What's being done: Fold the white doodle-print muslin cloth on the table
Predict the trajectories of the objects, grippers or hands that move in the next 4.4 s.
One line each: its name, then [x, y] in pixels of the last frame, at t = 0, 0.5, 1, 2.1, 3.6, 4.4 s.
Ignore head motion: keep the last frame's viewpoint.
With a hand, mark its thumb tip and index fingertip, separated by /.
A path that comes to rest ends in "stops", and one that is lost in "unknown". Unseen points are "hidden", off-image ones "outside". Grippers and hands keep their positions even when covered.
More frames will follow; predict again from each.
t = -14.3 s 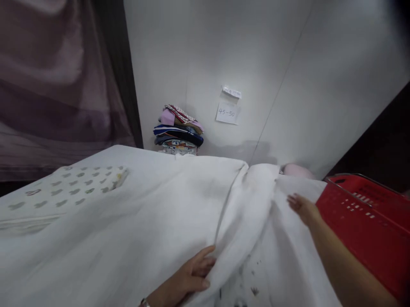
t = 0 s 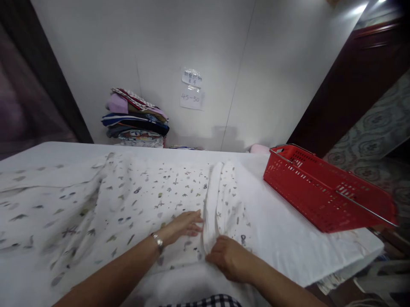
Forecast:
white doodle-print muslin cloth: [141, 209] [144, 206] [144, 207] [151, 204] [142, 208] [143, 208]
left hand: [202, 209]/[203, 215] [212, 188]/[212, 194] unknown
right hand: [215, 261]/[208, 265] [224, 172]/[222, 172] [223, 170]/[223, 172] [245, 167]/[245, 165] [215, 193]/[213, 186] [213, 195]/[211, 185]

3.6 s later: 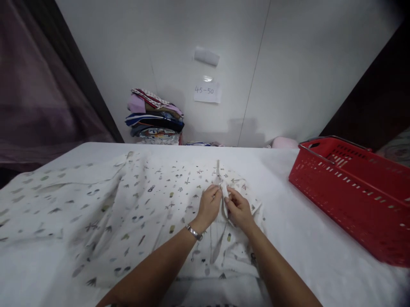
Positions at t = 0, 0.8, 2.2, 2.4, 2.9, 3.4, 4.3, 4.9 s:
white doodle-print muslin cloth: [147, 213] [147, 214] [146, 207] [148, 204] [148, 199] [150, 214] [154, 225] [157, 226]
left hand: [221, 189]/[222, 198] [220, 187]/[217, 200] [219, 178]/[223, 174] [218, 175]/[223, 172] [209, 181]/[212, 182] [206, 171]/[207, 174] [205, 197]/[210, 189] [204, 182]/[205, 183]
right hand: [226, 199]/[225, 189] [224, 202]/[222, 189] [284, 188]/[283, 192] [302, 188]/[299, 188] [329, 208]/[323, 202] [335, 221]/[329, 213] [344, 209]/[344, 203] [346, 202]/[345, 199]

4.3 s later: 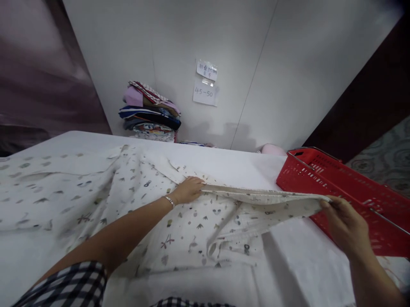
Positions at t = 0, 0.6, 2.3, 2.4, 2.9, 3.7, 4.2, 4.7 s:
white doodle-print muslin cloth: [154, 217] [157, 218] [182, 213] [183, 212] [188, 207] [181, 193] [182, 198] [182, 202]
left hand: [202, 194]/[207, 187] [204, 179]/[204, 180] [215, 158]/[214, 160] [215, 163]/[213, 164] [213, 165]/[213, 165] [220, 190]/[225, 186] [219, 243]/[232, 234] [210, 259]/[221, 256]
right hand: [321, 204]/[321, 200] [322, 199]/[321, 197] [302, 153]/[298, 156] [288, 160]/[286, 162] unknown

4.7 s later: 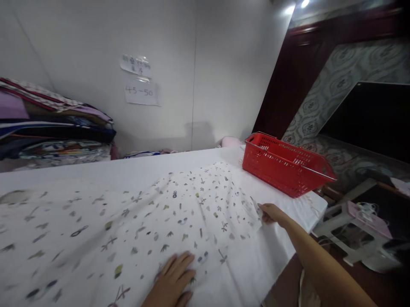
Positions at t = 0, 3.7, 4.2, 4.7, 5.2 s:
white doodle-print muslin cloth: [131, 239] [132, 257] [117, 268] [96, 275] [114, 255]
right hand: [256, 205]/[263, 213] outside outside outside outside

